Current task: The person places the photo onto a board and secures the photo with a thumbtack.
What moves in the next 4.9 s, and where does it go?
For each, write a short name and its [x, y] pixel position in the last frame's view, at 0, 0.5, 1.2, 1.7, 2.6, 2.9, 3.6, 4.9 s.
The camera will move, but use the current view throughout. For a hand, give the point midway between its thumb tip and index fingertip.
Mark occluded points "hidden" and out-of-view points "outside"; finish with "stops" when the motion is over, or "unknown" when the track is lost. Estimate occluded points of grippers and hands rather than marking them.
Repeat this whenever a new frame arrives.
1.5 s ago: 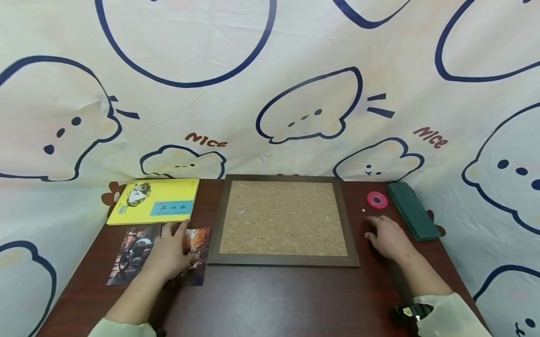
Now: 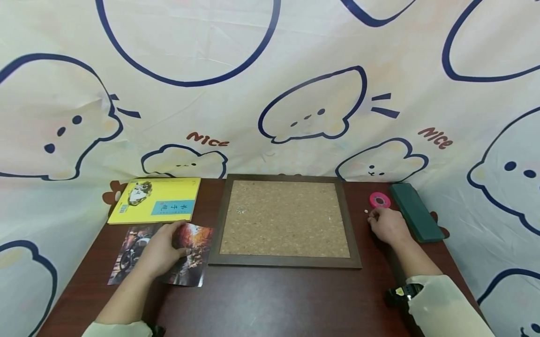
autumn forest stream photo: [189, 255] [187, 249] [197, 239] [212, 228] [238, 220] [243, 218] [252, 214] [255, 214]
small thumbtack: [370, 216] [371, 216] [364, 216] [347, 211] [322, 207] [314, 203] [299, 197] [265, 189]
left hand: [180, 236] [178, 229] [187, 218] [201, 210] [227, 202] [232, 200] [242, 199] [245, 200]
right hand: [365, 219] [366, 218] [358, 215] [342, 211] [316, 208] [308, 206] [292, 201] [259, 192]

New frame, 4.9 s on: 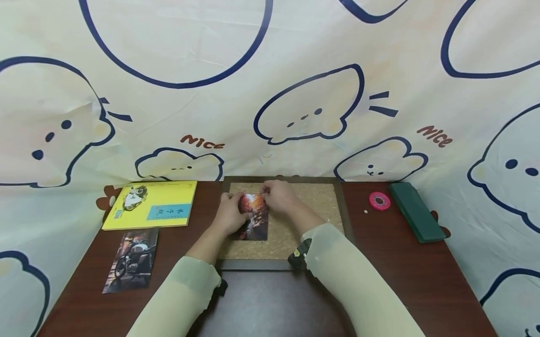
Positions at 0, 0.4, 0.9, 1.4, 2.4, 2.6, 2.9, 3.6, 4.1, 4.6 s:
right hand: [256, 194] [252, 195] [249, 195] [249, 197] [248, 194] [248, 193] [249, 194] [248, 201] stops

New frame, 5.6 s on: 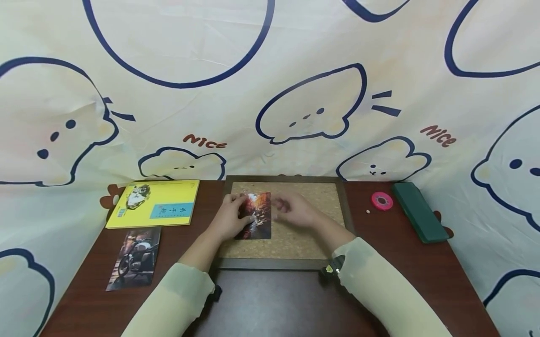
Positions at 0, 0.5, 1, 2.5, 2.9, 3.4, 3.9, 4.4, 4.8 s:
left hand: [245, 206] [243, 213] [236, 221] [170, 232] [153, 238] [134, 243] [128, 247] [128, 252] [127, 253]
right hand: [267, 208] [281, 218] [303, 221] [358, 214] [363, 212] stops

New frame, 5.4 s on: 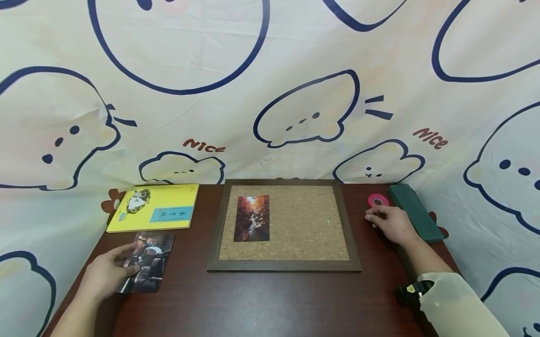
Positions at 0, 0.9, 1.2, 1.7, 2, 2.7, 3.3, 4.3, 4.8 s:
motorcycle photo: [147, 262] [167, 245] [183, 238] [202, 233] [212, 229] [232, 223] [252, 219] [276, 217] [286, 218]
small thumbtack: [366, 214] [364, 213] [362, 212] [361, 213] [358, 211] [346, 207] [335, 205] [313, 204] [305, 202]
left hand: [130, 256] [152, 239] [168, 233] [187, 226] [198, 223] [217, 219] [238, 215] [262, 212] [272, 212]
right hand: [361, 215] [360, 213] [359, 213] [358, 214] [355, 213] [343, 208] [330, 207] [308, 205] [302, 202]

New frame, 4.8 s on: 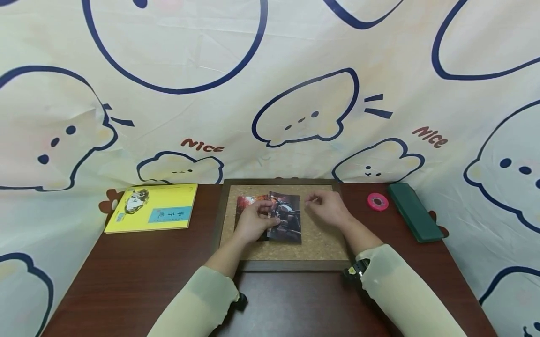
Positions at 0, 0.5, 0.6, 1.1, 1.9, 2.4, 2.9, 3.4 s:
small thumbtack: [305, 201] [297, 197] [295, 196] [290, 196] [288, 196] [290, 196] hidden hidden
right hand: [301, 202] [291, 197] [289, 197] [286, 197] [284, 198] [285, 195] [286, 201] [285, 202]

